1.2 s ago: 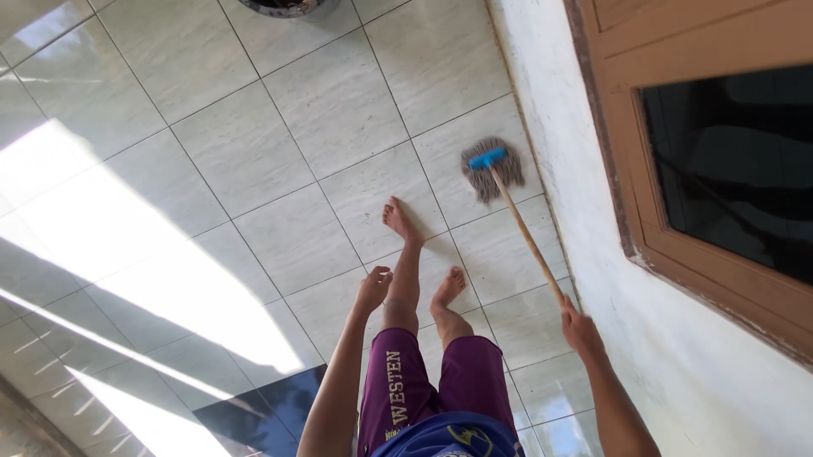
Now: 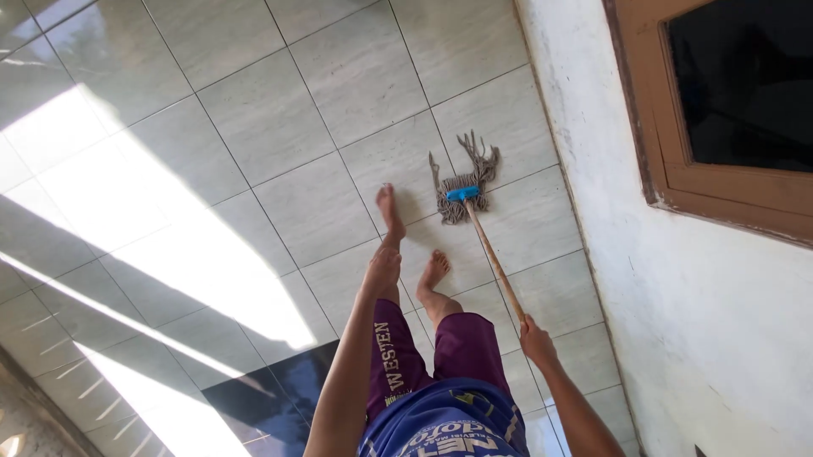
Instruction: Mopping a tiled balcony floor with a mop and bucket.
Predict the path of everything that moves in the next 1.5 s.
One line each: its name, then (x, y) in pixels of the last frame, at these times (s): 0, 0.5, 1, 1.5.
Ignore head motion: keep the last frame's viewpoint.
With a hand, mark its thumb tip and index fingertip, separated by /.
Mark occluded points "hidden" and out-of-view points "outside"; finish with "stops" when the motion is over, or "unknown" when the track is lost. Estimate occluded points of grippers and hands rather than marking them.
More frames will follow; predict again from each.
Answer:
string mop with blue head and wooden handle: (480, 231) (419, 102) (381, 77) (437, 258)
left hand: (400, 258)/(397, 252) (351, 257)/(349, 255) (323, 251)/(322, 248) (344, 293)/(344, 287)
right hand: (520, 318)/(524, 309) (464, 187)/(469, 171) (429, 155)/(435, 142) (472, 355)/(478, 339)

